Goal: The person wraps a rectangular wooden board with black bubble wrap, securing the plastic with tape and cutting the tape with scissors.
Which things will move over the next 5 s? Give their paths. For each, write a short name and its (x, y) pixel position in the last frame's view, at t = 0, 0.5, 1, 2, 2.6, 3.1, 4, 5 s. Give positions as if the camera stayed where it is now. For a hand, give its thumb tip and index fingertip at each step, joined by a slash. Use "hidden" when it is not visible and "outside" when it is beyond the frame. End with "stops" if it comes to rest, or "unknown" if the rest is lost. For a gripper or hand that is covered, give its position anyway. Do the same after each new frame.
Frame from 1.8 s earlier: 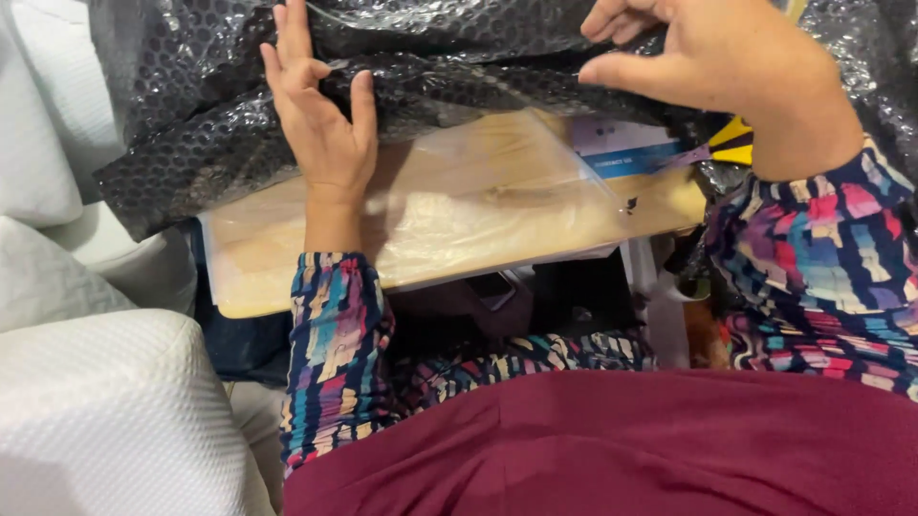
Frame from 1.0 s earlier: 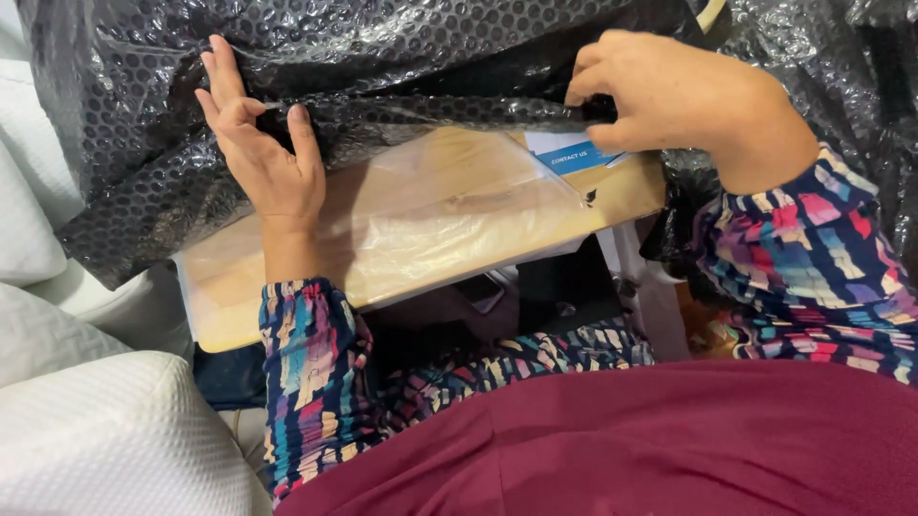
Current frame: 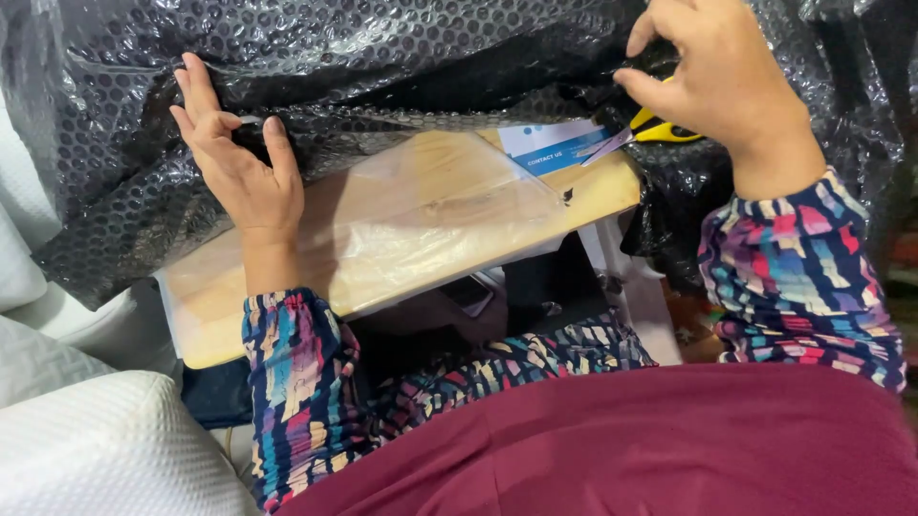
black bubble wrap sheet: (351, 72) (353, 74) (353, 78) (342, 72) (341, 70) (334, 73) (330, 78) (331, 89)
strip of clear tape: (248, 120) (249, 122) (252, 120) (243, 116) (236, 113) (213, 83) (290, 84) (318, 78)
left hand: (262, 119)/(245, 133) (261, 118)/(246, 133) (261, 120)/(249, 132) (248, 113)/(245, 115) (256, 110)/(230, 109) (262, 66)/(191, 62) (305, 102)/(283, 95) (311, 97)/(326, 105)
right hand: (624, 71)/(641, 56) (608, 67)/(609, 73) (571, 116)/(571, 113) unknown

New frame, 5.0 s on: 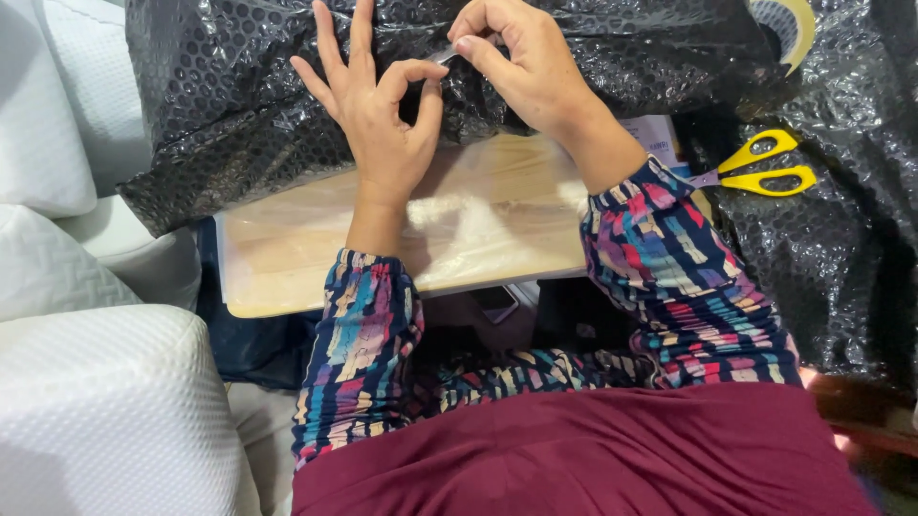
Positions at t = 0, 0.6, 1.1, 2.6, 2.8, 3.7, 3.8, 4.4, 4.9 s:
black bubble wrap sheet: (452, 69) (449, 70) (441, 76) (429, 87) (427, 90) (441, 95) (441, 95) (441, 97) (451, 86)
strip of clear tape: (446, 56) (450, 16) (446, 32) (429, 60) (428, 64) (427, 56) (423, 55) (436, 65) (439, 76)
left hand: (429, 73)/(443, 84) (424, 63)/(430, 30) (425, 64)/(427, 23) (419, 69)/(423, 18) (417, 68)/(424, 20) (430, 71)/(401, 13) (428, 72)/(396, 17) (427, 72)/(425, 58) (451, 80)/(429, 57)
right hand: (464, 38)/(460, 48) (485, 22)/(467, 20) (477, 42)/(460, 28) (435, 82)/(438, 55) (441, 96)/(437, 57) (474, 95)/(448, 74) (474, 87)/(432, 51) (460, 74)/(432, 31) (502, 93)/(474, 86)

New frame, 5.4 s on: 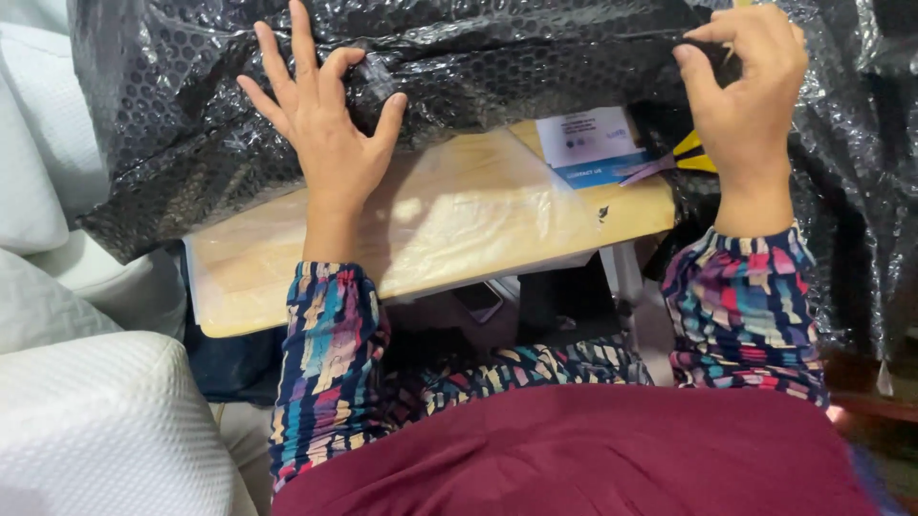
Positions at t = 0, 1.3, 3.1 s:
roll of clear tape: (742, 4) (742, 4) (745, 24)
left hand: (402, 85)/(369, 63) (662, 37)/(664, 22) (712, 18)/outside
right hand: (686, 44)/(693, 37) (685, 86)/(721, 78) outside/(835, 18)

